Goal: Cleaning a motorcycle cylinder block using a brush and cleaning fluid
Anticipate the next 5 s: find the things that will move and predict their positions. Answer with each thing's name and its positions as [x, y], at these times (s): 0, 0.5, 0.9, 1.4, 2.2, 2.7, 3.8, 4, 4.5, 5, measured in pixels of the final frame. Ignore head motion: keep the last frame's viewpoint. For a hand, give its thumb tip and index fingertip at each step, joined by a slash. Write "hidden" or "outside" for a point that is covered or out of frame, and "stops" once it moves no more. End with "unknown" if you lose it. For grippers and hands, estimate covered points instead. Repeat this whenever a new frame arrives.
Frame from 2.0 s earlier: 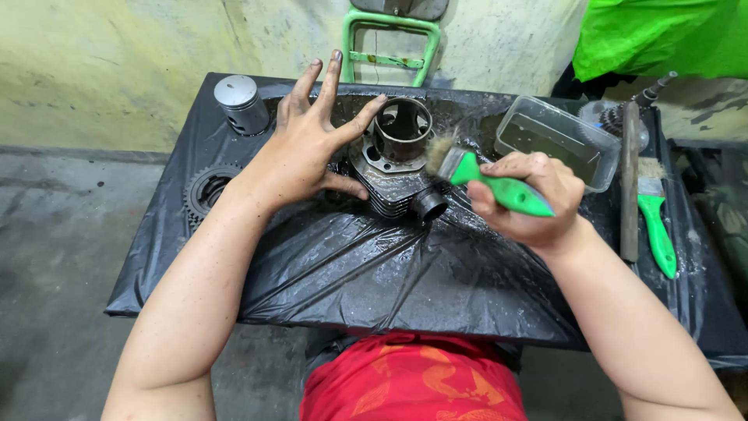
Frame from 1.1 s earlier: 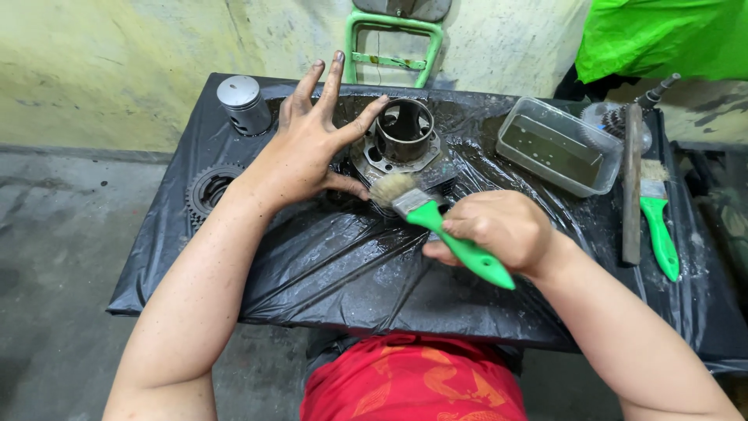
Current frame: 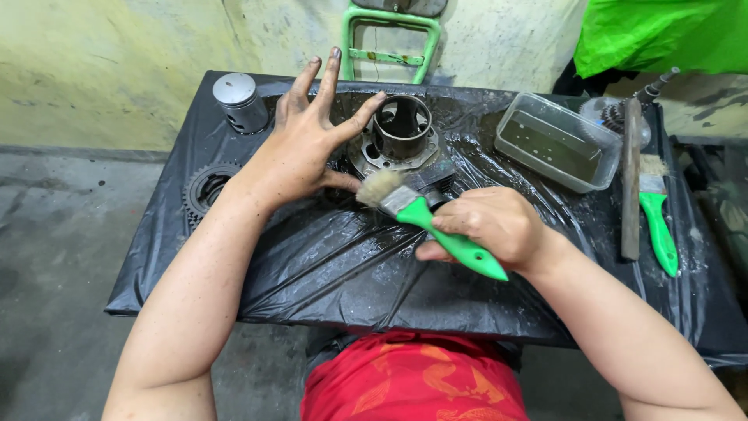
green-handled paintbrush: [430, 222] [470, 213] [497, 180] [449, 217] [489, 188] [485, 155] [417, 198] [437, 200] [463, 189] [484, 139]
right hand: [422, 257]/[440, 228] [467, 212]/[477, 215] [501, 168]/[515, 183] [439, 234]/[453, 222] [496, 178]/[506, 190] [476, 155]/[496, 160] [413, 227]/[415, 200] [434, 210]/[433, 199] [457, 194]/[462, 189] [489, 138]/[507, 120]

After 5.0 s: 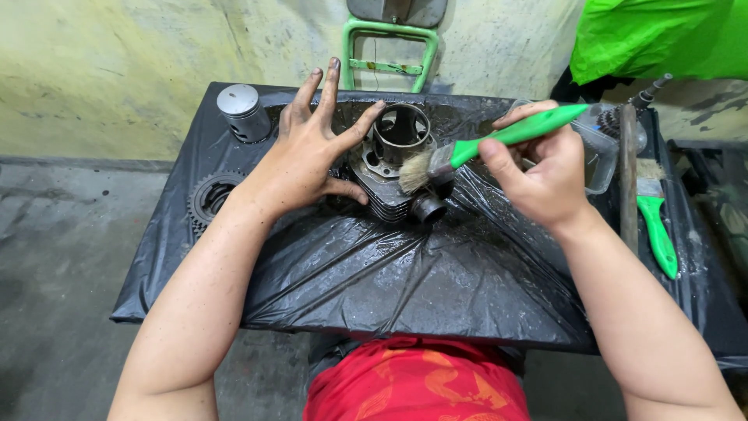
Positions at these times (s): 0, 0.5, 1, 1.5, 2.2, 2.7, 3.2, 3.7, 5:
green-handled paintbrush: [482, 145] [503, 139] [476, 195] [468, 204] [478, 198] [483, 183] [482, 187] [487, 183] [510, 202]
left hand: [364, 203]/[380, 105] [364, 203]/[382, 104] [364, 203]/[380, 105] [365, 205]/[381, 105] [366, 208]/[369, 119] [364, 207]/[342, 138] [366, 211]/[332, 150] [371, 210]/[336, 148] [375, 216]/[373, 122]
right hand: [486, 144]/[503, 126] [509, 126]/[526, 122] [476, 193]/[483, 193] [466, 210]/[474, 207] [473, 208]/[482, 200] [483, 183]/[490, 181] [483, 188]/[487, 185] [487, 191]/[497, 177] [513, 204]/[525, 200]

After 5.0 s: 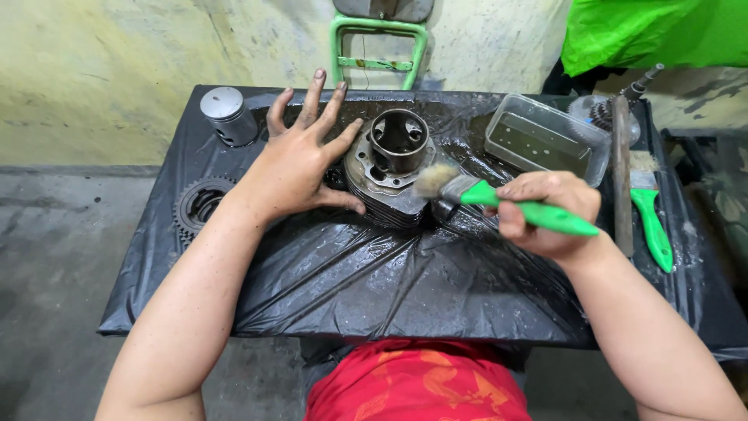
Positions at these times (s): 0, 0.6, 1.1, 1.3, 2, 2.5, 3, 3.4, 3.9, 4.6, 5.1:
green-handled paintbrush: [500, 200] [498, 204] [560, 121] [554, 123] [559, 125] [560, 126] [530, 135] [528, 133] [546, 128] [566, 130] [567, 125]
right hand: [504, 202]/[515, 197] [498, 208]/[506, 203] [556, 122]/[571, 118] [548, 117]/[566, 116] [568, 114]/[564, 119] [562, 110]/[572, 117] [521, 141]/[526, 141] [518, 140]/[520, 140] [543, 121]/[551, 119] [552, 110]/[584, 128] [556, 111]/[586, 123]

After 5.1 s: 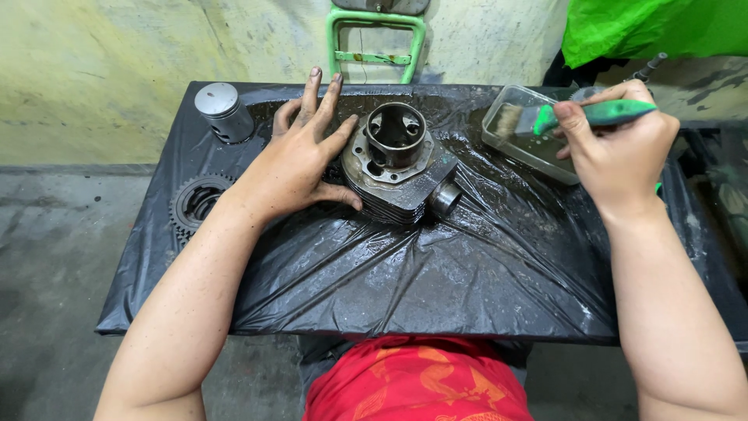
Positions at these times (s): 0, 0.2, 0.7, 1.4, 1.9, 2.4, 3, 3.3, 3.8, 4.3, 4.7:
green-handled paintbrush: [568, 117] [528, 163] [511, 173] [492, 208] [483, 215] [494, 205] [502, 187] [497, 184] [474, 230] [375, 238] [417, 224]
left hand: [361, 212]/[353, 118] [361, 213]/[354, 117] [360, 212]/[353, 118] [362, 212]/[354, 117] [361, 213]/[353, 117] [360, 213]/[353, 118] [361, 213]/[353, 118] [361, 213]/[353, 117] [360, 214]/[351, 117] [345, 200]/[351, 119] [356, 208]/[351, 118]
right hand: [557, 103]/[588, 115] [519, 190]/[543, 160] [518, 177]/[524, 174] [503, 218]/[492, 200] [491, 226]/[479, 214] [498, 216]/[496, 209] [511, 188]/[510, 179] [498, 193]/[499, 182] [466, 254]/[471, 230] [355, 262]/[369, 237] [413, 248]/[407, 223]

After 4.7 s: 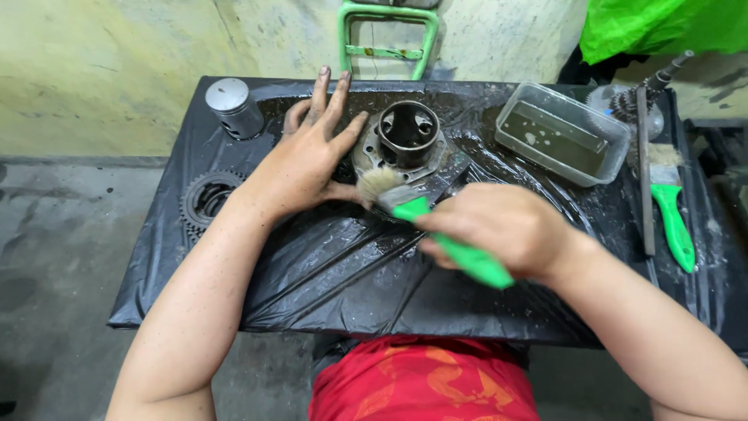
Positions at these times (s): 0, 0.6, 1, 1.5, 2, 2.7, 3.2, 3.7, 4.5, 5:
green-handled paintbrush: [430, 225] [538, 132] [469, 226] [431, 250] [513, 176] [459, 226] [448, 214] [452, 213] [504, 157] [495, 167]
right hand: [426, 249]/[420, 224] [544, 121]/[544, 121] [446, 256]/[472, 232] [420, 285]/[432, 258] [513, 173]/[522, 167] [452, 253]/[457, 221] [447, 235]/[450, 210] [449, 233]/[451, 214] [500, 163]/[506, 156] [488, 181]/[496, 168]

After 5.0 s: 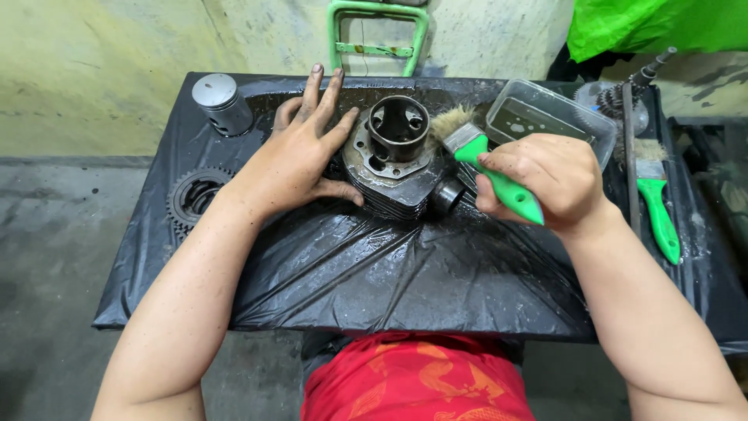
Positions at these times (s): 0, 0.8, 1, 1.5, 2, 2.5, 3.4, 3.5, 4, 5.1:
green-handled paintbrush: [486, 161] [465, 210] [482, 195] [488, 194] [472, 213] [480, 212] [440, 242] [481, 210] [493, 195] [468, 220]
right hand: [479, 176]/[487, 162] [462, 240]/[464, 208] [475, 216]/[478, 192] [481, 210]/[484, 191] [462, 247]/[467, 212] [467, 245]/[473, 210] [440, 272]/[441, 243] [467, 233]/[478, 207] [488, 202]/[486, 192] [458, 254]/[463, 221]

